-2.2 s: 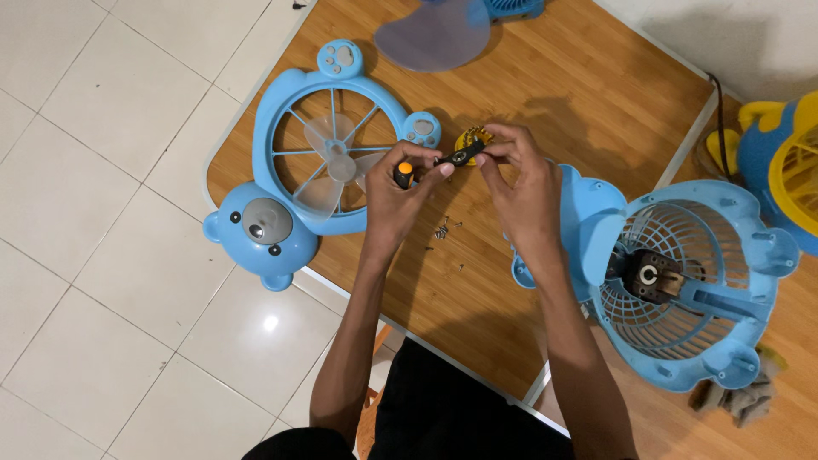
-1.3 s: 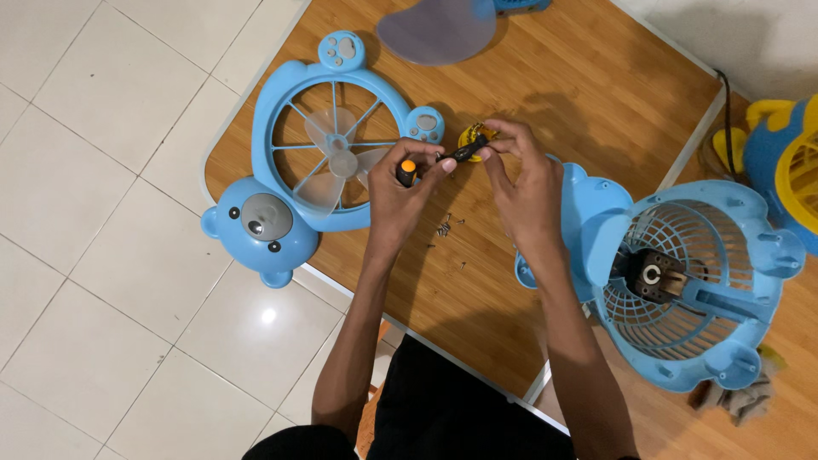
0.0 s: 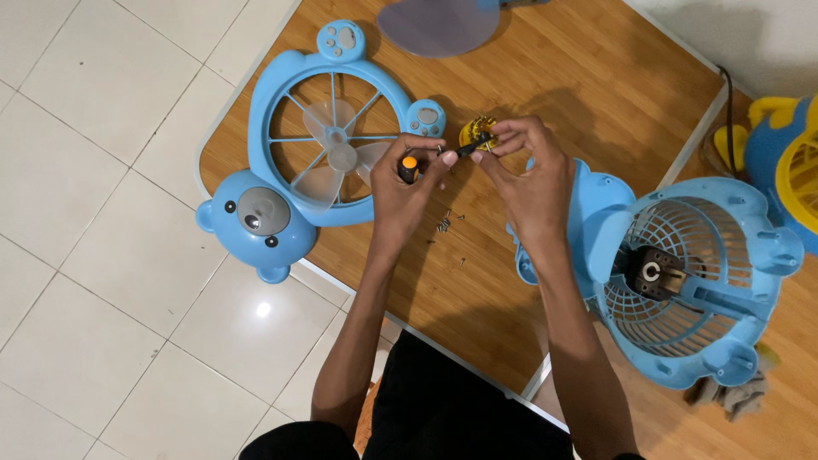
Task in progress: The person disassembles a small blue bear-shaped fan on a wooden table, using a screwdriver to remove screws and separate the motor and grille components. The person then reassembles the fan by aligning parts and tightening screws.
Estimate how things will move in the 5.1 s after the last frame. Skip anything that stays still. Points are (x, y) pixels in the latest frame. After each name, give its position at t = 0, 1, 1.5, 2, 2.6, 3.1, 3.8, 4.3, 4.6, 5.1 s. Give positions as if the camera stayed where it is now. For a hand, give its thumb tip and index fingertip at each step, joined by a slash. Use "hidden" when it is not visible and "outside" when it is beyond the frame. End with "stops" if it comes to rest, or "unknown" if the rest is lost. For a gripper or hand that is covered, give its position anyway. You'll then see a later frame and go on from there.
black and orange screwdriver: (408, 169) (396, 169) (386, 169) (393, 170) (405, 176) (406, 176) (409, 175) stops
black motor bearing bracket: (469, 147) (454, 146) (438, 139) (444, 141) (458, 142) (460, 141) (460, 139) stops
left hand: (451, 155)/(441, 145) (440, 154)/(429, 147) (429, 151)/(414, 148) (433, 155)/(421, 152) (450, 161)/(443, 159) (450, 159)/(443, 159) stops
right hand: (476, 155)/(497, 130) (473, 144)/(486, 123) (472, 163)/(473, 156) (470, 147)/(472, 137) (453, 172)/(458, 169) (457, 171)/(462, 166) (459, 169)/(466, 166) stops

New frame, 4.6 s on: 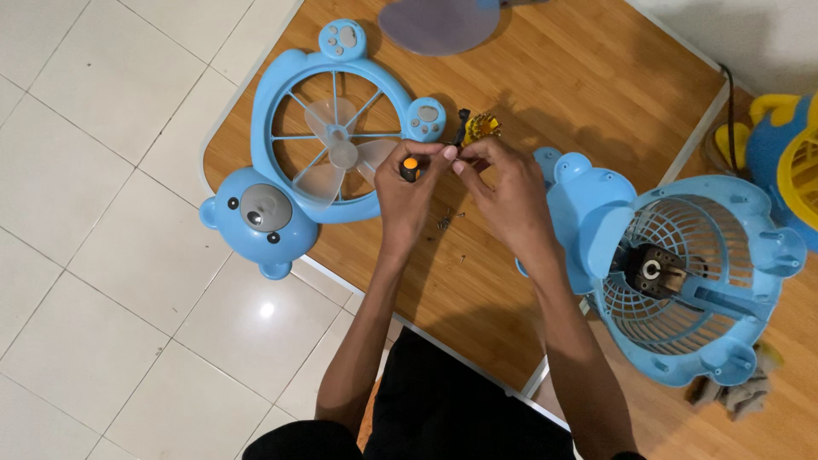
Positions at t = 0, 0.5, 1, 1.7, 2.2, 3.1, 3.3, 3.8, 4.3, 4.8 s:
black and orange screwdriver: (409, 169) (412, 169) (415, 169) (393, 167) (420, 177) (476, 190) (470, 195) (373, 212) (387, 214) (389, 208)
black motor bearing bracket: (460, 130) (463, 132) (462, 132) (431, 127) (474, 146) (531, 181) (524, 184) (424, 189) (410, 198) (414, 198)
long metal screw: hidden (459, 165) (460, 166) (447, 143) stops
left hand: (451, 150)/(444, 152) (452, 151)/(447, 154) (452, 149)/(447, 155) (425, 141)/(419, 150) (457, 158)/(455, 159) (519, 176)/(513, 171) (514, 180)/(510, 170) (408, 194)/(400, 185) (393, 218)/(396, 199) (405, 214)/(397, 195)
right hand: (455, 166)/(465, 158) (456, 168)/(470, 160) (463, 171)/(470, 162) (462, 154)/(467, 149) (483, 160)/(492, 118) (530, 202)/(553, 170) (523, 202)/(545, 172) (426, 202)/(434, 173) (419, 205)/(416, 183) (434, 196)/(426, 174)

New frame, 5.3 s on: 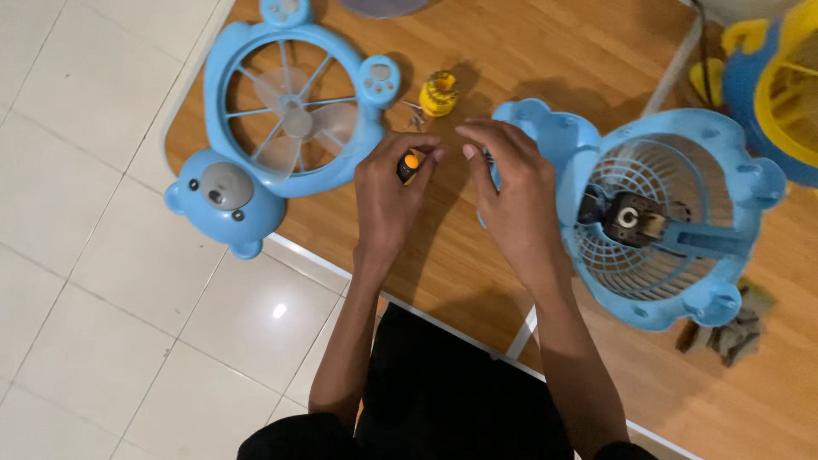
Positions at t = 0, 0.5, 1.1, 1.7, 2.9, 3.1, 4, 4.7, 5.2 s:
black and orange screwdriver: (408, 166) (493, 162) (468, 161) (400, 171) (293, 187) (292, 173) (300, 155) (481, 153) (694, 220)
black motor bearing bracket: (392, 159) (408, 156) (408, 156) hidden (355, 155) (341, 165) (334, 126) stops
small blue slotted motor cover: hidden hidden (496, 156) (441, 168) (345, 167) (343, 151) (337, 118) (332, 112) (332, 112)
left hand: (439, 155)/(433, 138) (520, 160)/(519, 132) (490, 157)/(486, 146) (418, 166)/(409, 156) (309, 176)/(299, 169) (311, 163)/(300, 157) (311, 145)/(303, 133) (513, 141)/(510, 122) (720, 233)/(726, 181)
right hand: (466, 149)/(465, 127) (553, 193)/(571, 164) (534, 179)/(540, 161) (468, 178)/(472, 156) (354, 161)/(352, 146) (338, 168)/(334, 148) (345, 170)/(346, 125) (499, 181)/(521, 115) (674, 234)/(723, 196)

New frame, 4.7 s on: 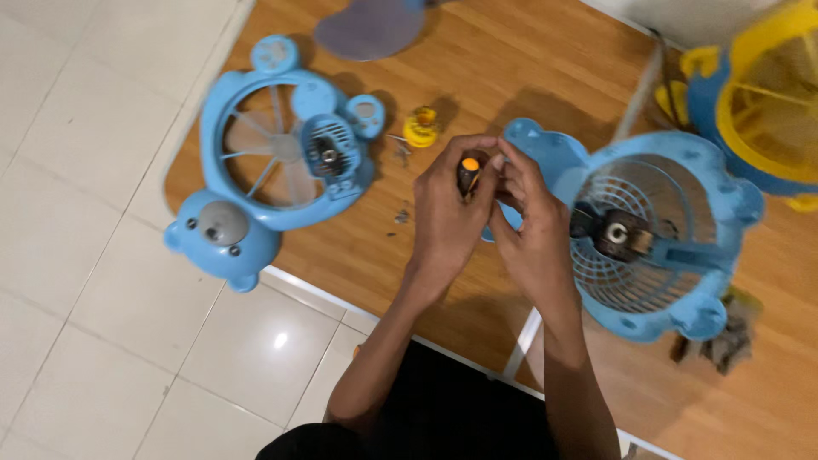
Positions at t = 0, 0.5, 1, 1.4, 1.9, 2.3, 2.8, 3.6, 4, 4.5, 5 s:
black and orange screwdriver: (468, 174) (672, 223) (727, 263) (724, 262) (721, 260) (713, 255) (675, 228) (606, 201) (538, 189) (466, 164) (437, 175)
metal rotor with shaft: (617, 233) (617, 233) (617, 233) (619, 252) (621, 251) (639, 245) (617, 215) (557, 198) (495, 194) (408, 184) (406, 187)
left hand: (496, 162)/(491, 144) (696, 234)/(696, 186) (651, 259)/(677, 228) (651, 253)/(657, 253) (655, 255)/(665, 252) (680, 246)/(684, 238) (641, 210)/(638, 203) (557, 195)/(552, 184) (486, 199)/(488, 185) (394, 186)/(393, 176) (391, 197)/(394, 188)
right hand: (487, 198)/(501, 138) (655, 238)/(695, 200) (711, 270)/(754, 254) (709, 269)/(748, 252) (707, 264)/(745, 248) (699, 261)/(736, 239) (661, 247)/(691, 216) (587, 213)/(620, 183) (525, 200)/(550, 166) (454, 183)/(475, 149) (431, 184)/(447, 149)

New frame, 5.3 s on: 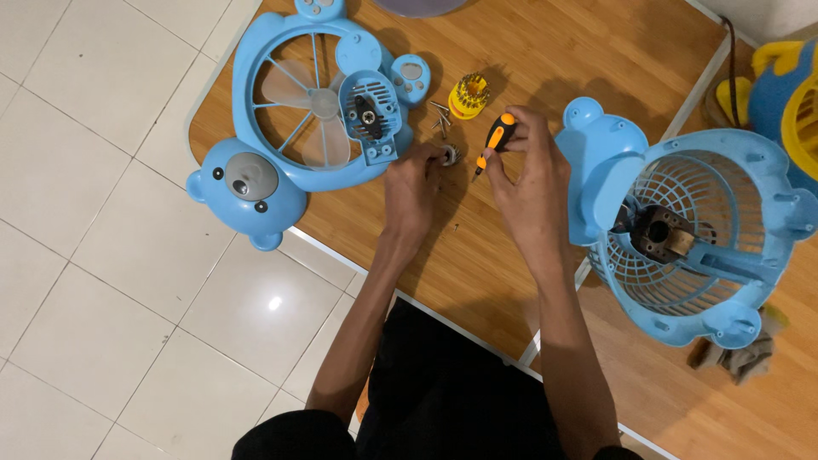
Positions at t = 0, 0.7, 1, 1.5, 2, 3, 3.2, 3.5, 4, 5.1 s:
black and orange screwdriver: (495, 141) (507, 143) (536, 140) (613, 152) (753, 203) outside outside (816, 295) (805, 293) (767, 280)
metal rotor with shaft: (447, 155) (448, 153) (451, 148) (454, 140) (457, 132) stops
motor stator with coil: (666, 235) (666, 235) (666, 235) (666, 235) (664, 243) (661, 258) (659, 258) (661, 259) (659, 260) (681, 242)
left hand: (435, 163)/(440, 150) (436, 155)/(439, 138) (439, 147)/(441, 129) (475, 139)/(479, 128) (626, 182)/(639, 171) (645, 286)/(696, 238) (648, 278)/(690, 242) (652, 276)/(691, 243) (644, 263)/(696, 234) (682, 268)/(709, 220)
right hand: (488, 151)/(513, 108) (497, 158)/(519, 110) (524, 151)/(562, 107) (591, 157)/(650, 123) (720, 205)/(792, 196) (777, 287)/outside (780, 287)/outside (766, 282)/(804, 271) (761, 276)/(801, 256) (699, 286)/(772, 242)

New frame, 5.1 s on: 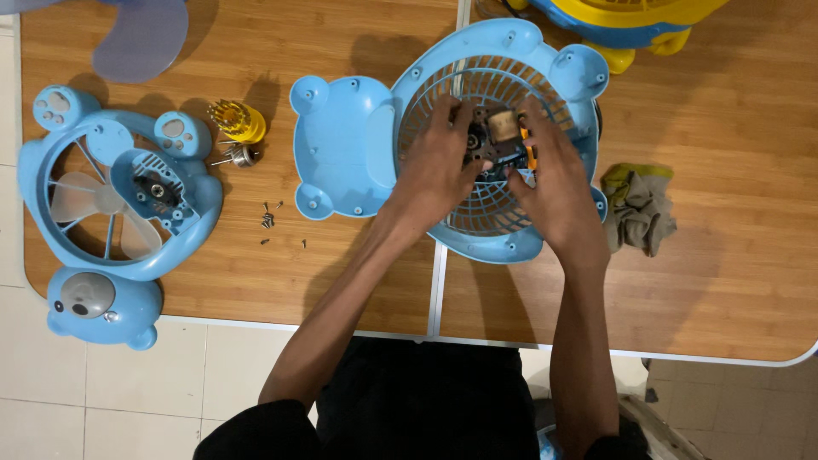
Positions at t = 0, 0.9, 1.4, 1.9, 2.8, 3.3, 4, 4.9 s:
black and orange screwdriver: (528, 144) (529, 121) stops
motor stator with coil: (495, 134) (476, 113) (478, 109) (477, 106) (476, 104) (476, 104) (484, 114) (500, 144)
black motor bearing bracket: hidden hidden hidden hidden hidden (504, 155) (531, 151) (531, 149)
left hand: (485, 167)/(474, 109) (482, 149)/(454, 96) (487, 144)/(453, 94) (484, 142)/(453, 91) (486, 134)/(455, 94) (486, 134)/(463, 114) (494, 143)/(463, 106) (467, 171)/(486, 128)
right hand: (507, 175)/(531, 99) (486, 147)/(480, 140) (489, 146)/(485, 136) (486, 140)/(487, 126) (480, 153)/(485, 128) (478, 150)/(486, 135) (546, 160)/(550, 142) (549, 159)/(556, 141)

